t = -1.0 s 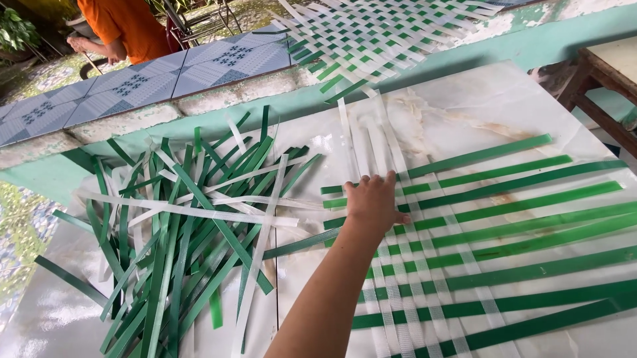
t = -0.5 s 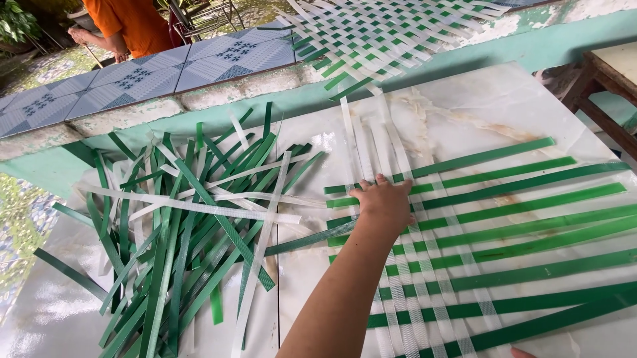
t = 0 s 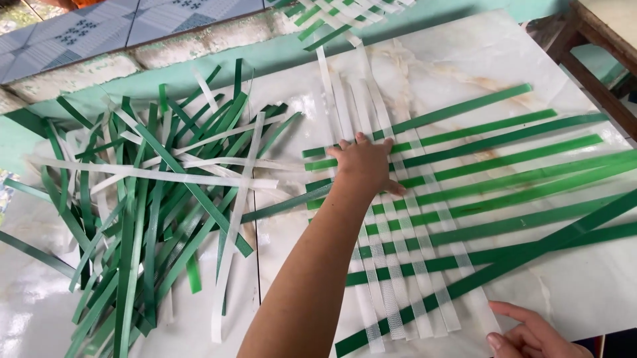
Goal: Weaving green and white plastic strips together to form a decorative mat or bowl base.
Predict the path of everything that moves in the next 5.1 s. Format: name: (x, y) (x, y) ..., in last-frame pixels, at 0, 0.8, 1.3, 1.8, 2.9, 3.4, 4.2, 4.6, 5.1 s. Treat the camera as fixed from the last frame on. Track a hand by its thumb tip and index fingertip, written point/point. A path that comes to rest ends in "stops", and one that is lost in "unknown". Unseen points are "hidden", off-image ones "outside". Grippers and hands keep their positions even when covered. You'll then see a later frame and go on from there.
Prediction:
green and white strip weave: (418, 199) (408, 205) (401, 208) (400, 203) stops
left hand: (407, 196)/(390, 141) (377, 329)/(387, 287) (357, 335)/(354, 276) (338, 317)/(351, 271) (424, 290)/(403, 240) (425, 290)/(404, 240) (424, 291)/(403, 241) (425, 292)/(404, 241) (437, 301)/(405, 240)
right hand: (488, 343)/(491, 304) (508, 304)/(495, 274) (459, 306)/(431, 250) (458, 294)/(435, 246) (472, 326)/(435, 214) (471, 323)/(429, 207) (471, 334)/(427, 220) (472, 320)/(427, 214) (461, 315)/(425, 212)

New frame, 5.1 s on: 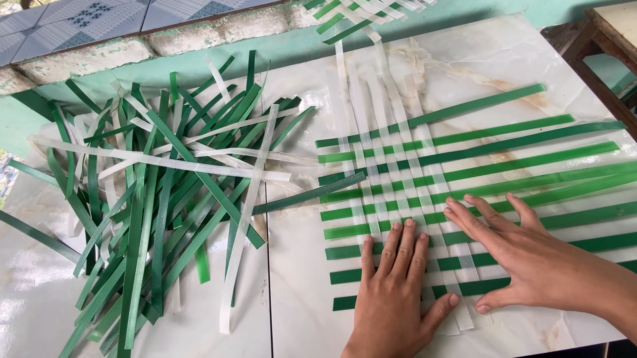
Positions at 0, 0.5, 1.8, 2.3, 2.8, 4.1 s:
left hand: (460, 294)/(425, 233) (460, 296)/(425, 232) (425, 245)/(421, 232) (426, 240)/(425, 230) stops
right hand: (473, 313)/(444, 207) (467, 317)/(439, 211) (383, 168)/(403, 108) (358, 161)/(372, 119) (369, 179)/(376, 129) (369, 205)/(378, 145)

